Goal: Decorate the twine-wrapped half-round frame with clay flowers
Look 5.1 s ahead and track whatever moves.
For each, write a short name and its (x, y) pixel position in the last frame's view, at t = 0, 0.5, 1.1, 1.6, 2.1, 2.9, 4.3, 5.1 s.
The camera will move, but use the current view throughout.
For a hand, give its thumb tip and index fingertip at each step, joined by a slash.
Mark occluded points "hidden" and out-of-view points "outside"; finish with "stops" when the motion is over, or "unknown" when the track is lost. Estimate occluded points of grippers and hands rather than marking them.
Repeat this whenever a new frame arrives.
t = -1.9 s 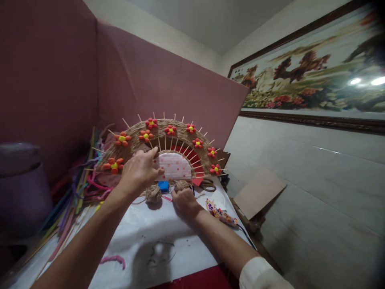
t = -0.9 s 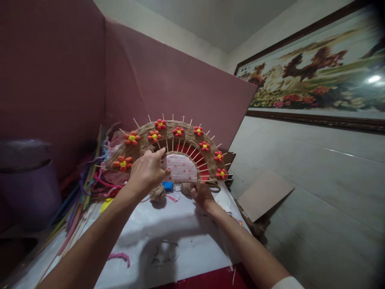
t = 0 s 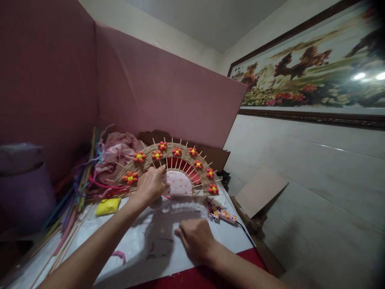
twine-wrapped half-round frame with clay flowers: (172, 169) (165, 189) (154, 197) (134, 209) (144, 206) (158, 201) (155, 207) (155, 207)
bunch of colorful pipe cleaners: (79, 193) (79, 193) (79, 193) (79, 193) (79, 193) (79, 193) (80, 162) (80, 153)
left hand: (167, 183)/(165, 170) (158, 203)/(156, 191) (139, 213)/(141, 192) (115, 229)/(118, 204) (128, 226)/(131, 199) (145, 217)/(145, 198) (86, 168)/(91, 160) (94, 154)/(88, 142)
right hand: (179, 229)/(183, 230) (156, 276)/(168, 277) (225, 187)/(224, 195) unknown

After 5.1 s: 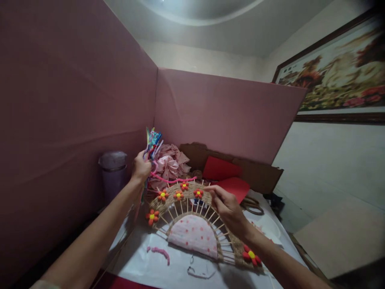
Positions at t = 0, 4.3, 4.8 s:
bunch of colorful pipe cleaners: (147, 159) (110, 116) (108, 117)
left hand: (151, 160)/(148, 150) (127, 135)/(120, 139) (128, 135)/(121, 138)

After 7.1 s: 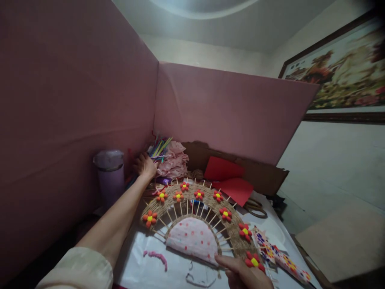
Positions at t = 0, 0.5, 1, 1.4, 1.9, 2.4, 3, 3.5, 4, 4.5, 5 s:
bunch of colorful pipe cleaners: (153, 157) (154, 161) (150, 167) stops
small teal bead: hidden hidden hidden hidden hidden hidden hidden (211, 252) (207, 253) (212, 243) (212, 245)
left hand: (159, 160)/(147, 152) (157, 167)/(154, 161) (160, 170)/(166, 163) (214, 239)/(218, 228) (211, 250)/(219, 243) (212, 257)/(218, 254) (216, 253)/(211, 249) (210, 245)/(209, 256) (208, 246)/(205, 257) (210, 244)/(207, 257) (207, 250)/(214, 248)

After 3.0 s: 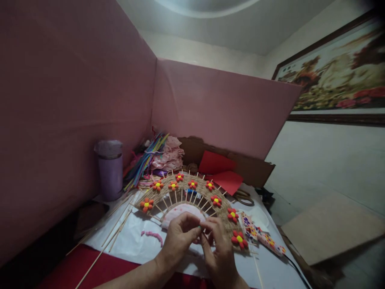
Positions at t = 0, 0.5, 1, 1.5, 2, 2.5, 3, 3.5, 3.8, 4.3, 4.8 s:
left hand: (205, 229)/(201, 227) (201, 223)/(200, 234) (199, 224)/(196, 236) (201, 223)/(198, 234) (197, 228)/(204, 226) (196, 228)/(197, 237) (201, 224)/(197, 232) (203, 225)/(203, 234) (204, 225)/(201, 235) (205, 228)/(200, 239) (204, 223)/(202, 236)
right hand: (205, 233)/(201, 226) (204, 232)/(198, 225) (202, 233)/(194, 228) (204, 223)/(196, 223) (205, 221)/(201, 236) (201, 227)/(199, 241) (202, 231)/(200, 225) (204, 231)/(202, 231) (204, 232)/(200, 228) (204, 233)/(200, 233) (206, 232)/(205, 232)

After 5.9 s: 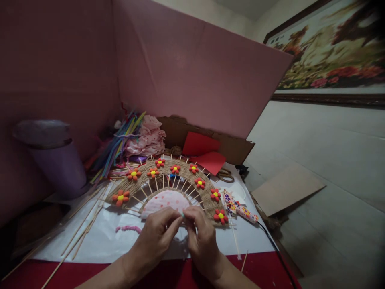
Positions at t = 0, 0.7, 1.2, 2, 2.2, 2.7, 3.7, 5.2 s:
left hand: (183, 219)/(186, 225) (177, 212)/(169, 223) (176, 208)/(169, 222) (182, 216)/(173, 227) (181, 216)/(173, 227) (182, 216)/(176, 229) (177, 221)/(180, 230) (177, 221)/(178, 228)
right hand: (189, 219)/(182, 216) (184, 222)/(180, 218) (186, 223)/(181, 216) (183, 223)/(179, 224) (184, 223)/(179, 219) stops

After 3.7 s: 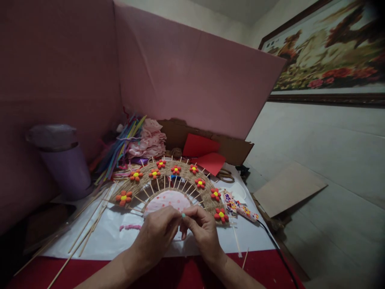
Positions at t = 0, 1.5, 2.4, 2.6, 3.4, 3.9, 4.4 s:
left hand: (178, 219)/(181, 227) (179, 218)/(179, 225) (182, 213)/(183, 219) (184, 215)/(187, 217) (179, 217)/(183, 224) (179, 208)/(178, 217) (183, 211)/(181, 221)
right hand: (184, 217)/(184, 219) (184, 215)/(182, 218) (186, 212)/(186, 215) (185, 214)/(185, 215) (185, 215)/(183, 217) (188, 212)/(185, 209) (184, 216)/(182, 216)

